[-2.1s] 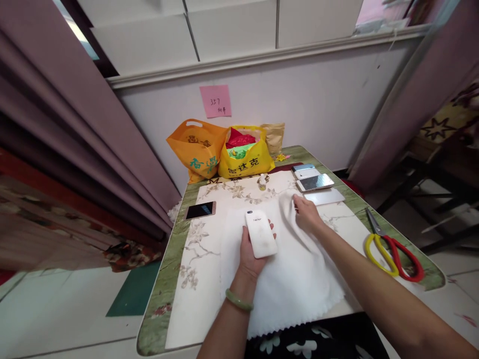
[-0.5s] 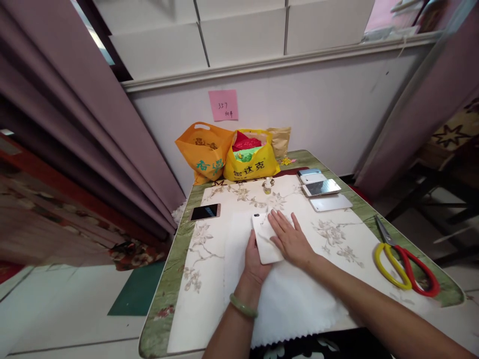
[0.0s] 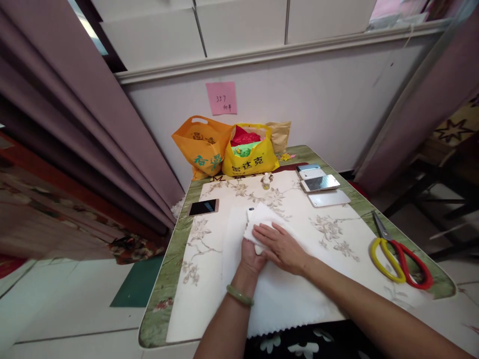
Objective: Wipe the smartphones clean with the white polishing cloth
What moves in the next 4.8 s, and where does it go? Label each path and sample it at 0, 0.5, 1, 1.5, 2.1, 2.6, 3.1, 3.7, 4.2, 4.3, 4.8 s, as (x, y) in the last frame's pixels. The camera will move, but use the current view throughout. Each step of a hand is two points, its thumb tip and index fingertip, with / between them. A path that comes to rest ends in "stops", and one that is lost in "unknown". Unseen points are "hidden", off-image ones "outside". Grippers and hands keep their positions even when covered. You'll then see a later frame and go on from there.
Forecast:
white smartphone: (257, 229) (260, 232) (264, 234) (265, 233) (266, 232) (263, 226) (222, 227) (224, 221) (275, 223) (270, 223) (268, 223)
white polishing cloth: (281, 281) (280, 276) (284, 276) (288, 270) (292, 263) (287, 268) (286, 260) (278, 257) (288, 260) (286, 262) (278, 270)
left hand: (254, 226)/(263, 222) (252, 225)/(266, 220) (253, 225)/(265, 219) (254, 224)/(264, 219) (256, 224)/(265, 219) (257, 218)/(266, 215) (220, 222)/(219, 214) (222, 214)/(221, 207) (269, 217)/(276, 215) (264, 216)/(275, 213) (262, 218)/(271, 215)
right hand: (262, 254)/(252, 234) (270, 282)/(264, 245) (282, 218)/(279, 215) unknown

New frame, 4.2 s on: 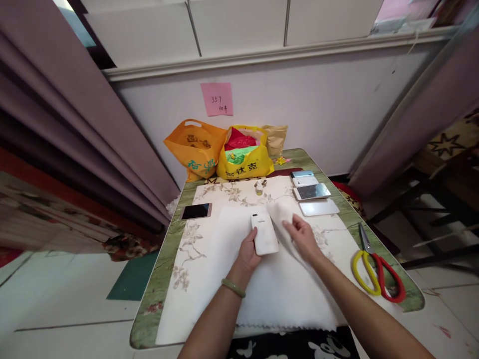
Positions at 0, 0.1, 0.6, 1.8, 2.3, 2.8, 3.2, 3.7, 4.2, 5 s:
white smartphone: (264, 233) (259, 233) (257, 234) hidden (248, 241) (246, 240) (247, 237) (247, 236) (243, 234) (247, 237)
white polishing cloth: (273, 273) (271, 276) (263, 282) (250, 288) (258, 281) (258, 280) (273, 273) (264, 275) (254, 283) (258, 282)
right hand: (285, 222)/(282, 223) (278, 227)/(273, 228) (254, 260)/(254, 230) (232, 266)/(227, 239) (244, 229)/(245, 209) (239, 241)/(239, 216) (290, 216)/(293, 210) (266, 216)/(264, 218) (228, 256)/(225, 233) (253, 240)/(251, 225)

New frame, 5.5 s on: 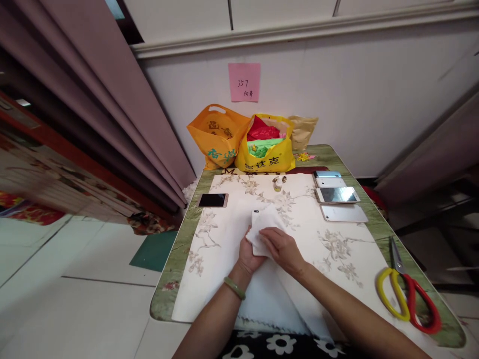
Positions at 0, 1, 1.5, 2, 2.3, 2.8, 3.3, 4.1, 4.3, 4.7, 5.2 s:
white polishing cloth: (271, 281) (270, 285) (271, 280) (270, 281) (272, 279) (273, 277) (272, 277) (274, 277) (277, 272) (279, 270) (287, 272)
right hand: (265, 240)/(258, 234) (264, 279)/(249, 252) (262, 238)/(256, 229) (248, 249)/(247, 225) (260, 230)/(264, 209) (255, 230)/(257, 210) (257, 237)/(256, 218) (260, 231)/(257, 213) (288, 225)/(291, 211) (302, 256)/(313, 258) (333, 264)/(336, 266)

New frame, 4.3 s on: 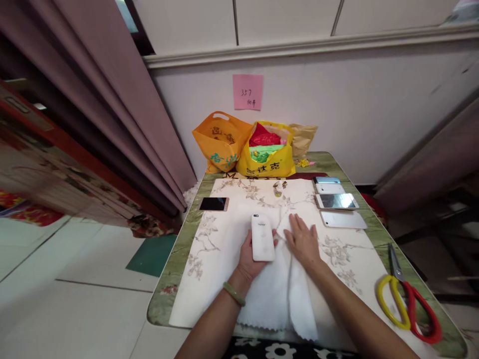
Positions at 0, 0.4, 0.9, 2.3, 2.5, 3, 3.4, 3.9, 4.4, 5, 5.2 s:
white polishing cloth: (277, 277) (279, 275) (287, 277) (263, 279) (264, 275) (265, 273) (265, 279) (267, 285) stops
left hand: (253, 230)/(264, 224) (254, 230)/(261, 223) (252, 230)/(260, 223) (253, 239)/(258, 229) (254, 237)/(262, 230) (258, 231)/(274, 226) (256, 233)/(268, 230) (256, 230)/(266, 234) (259, 232)/(268, 230) (259, 232)/(270, 229) (259, 232)/(275, 231)
right hand: (288, 229)/(291, 215) (302, 261)/(313, 264) (333, 270)/(336, 272) (245, 250)/(243, 228) (245, 242)/(244, 220) (260, 221)/(263, 204) (260, 225)/(258, 226) (261, 242)/(260, 241) (265, 229)/(264, 228) (259, 221)/(259, 221) (268, 213)/(267, 214)

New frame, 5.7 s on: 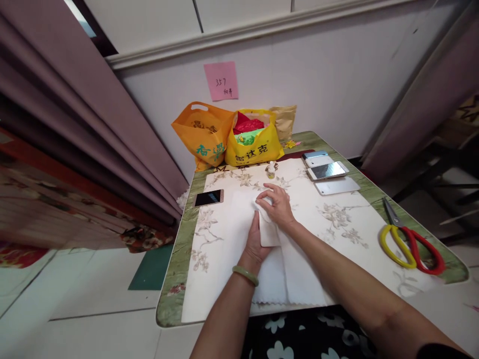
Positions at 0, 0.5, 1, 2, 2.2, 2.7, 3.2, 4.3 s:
white smartphone: (269, 225) (271, 224) (268, 220) (263, 223) (263, 222) (262, 222) (255, 217) hidden
left hand: (259, 210)/(275, 206) (261, 211)/(275, 210) (256, 211)/(270, 207) (252, 213)/(264, 206) (254, 218)/(261, 209) (258, 212)/(269, 206) (252, 217)/(262, 214) unknown
right hand: (260, 198)/(262, 195) (269, 197)/(268, 200) (300, 185)/(285, 188) (284, 237)/(278, 235) (270, 235)/(263, 228) (253, 220)/(250, 200) (259, 261)/(248, 227) (279, 230)/(268, 221)

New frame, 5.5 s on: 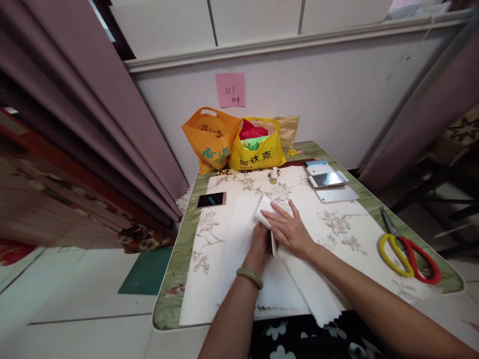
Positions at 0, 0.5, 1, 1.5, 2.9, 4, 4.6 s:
white smartphone: hidden (271, 230) (270, 223) (259, 222) (267, 222) (272, 221) (271, 220)
white polishing cloth: (284, 267) (288, 257) (289, 260) (286, 257) (287, 262) stops
right hand: (274, 229)/(261, 220) (316, 198)/(311, 204) (318, 198)/(314, 201) (288, 215)/(281, 210) (265, 238)/(260, 211) (268, 238)/(263, 213) (273, 225)/(265, 209)

